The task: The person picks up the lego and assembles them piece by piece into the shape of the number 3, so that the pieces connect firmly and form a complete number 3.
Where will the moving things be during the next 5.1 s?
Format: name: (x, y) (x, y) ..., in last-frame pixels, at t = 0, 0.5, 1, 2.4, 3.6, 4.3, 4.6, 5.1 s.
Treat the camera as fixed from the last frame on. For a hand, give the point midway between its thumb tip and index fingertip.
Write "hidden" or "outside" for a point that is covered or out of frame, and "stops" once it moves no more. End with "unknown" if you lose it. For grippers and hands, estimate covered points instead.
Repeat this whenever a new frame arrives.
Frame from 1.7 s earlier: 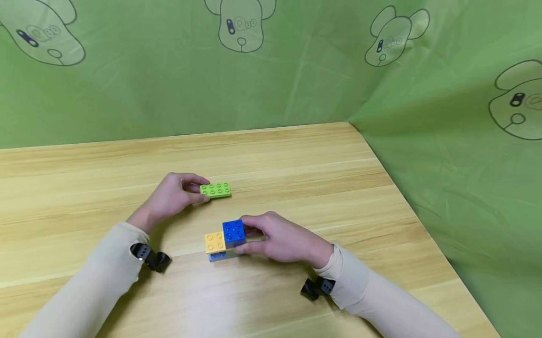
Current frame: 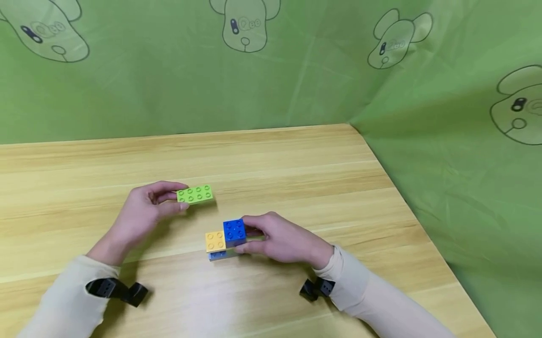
lime green flat lego brick: (195, 194) (191, 198) (193, 205) (204, 210) (219, 224) (221, 226) stops
left hand: (203, 198) (197, 199) (199, 207) (210, 211) (221, 227) (226, 229) (229, 231) (230, 231)

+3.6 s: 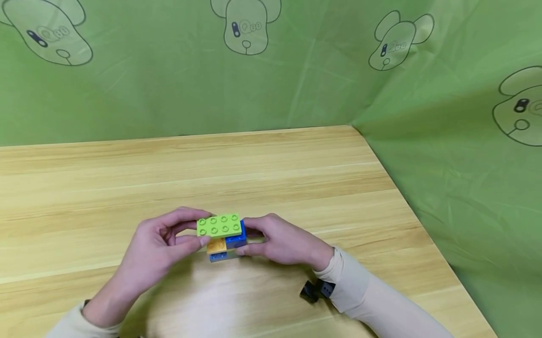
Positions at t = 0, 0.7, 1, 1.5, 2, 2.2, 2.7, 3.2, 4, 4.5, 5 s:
lime green flat lego brick: (219, 225) (221, 227) (224, 230) (224, 230) (224, 230) (223, 230) (224, 231) (223, 219) (218, 179) (219, 181) (221, 183)
blue, yellow and green lego stack: (227, 245) (227, 245) (227, 245) (227, 245) (227, 245) (227, 245) (227, 245) (223, 242) (225, 212) stops
left hand: (222, 228) (227, 230) (230, 233) (230, 233) (231, 233) (232, 233) (229, 231) (228, 236) (225, 207) stops
right hand: (246, 243) (245, 243) (244, 241) (246, 242) (241, 231) (242, 231) (242, 231) (243, 217) (249, 182) (249, 187) (249, 189)

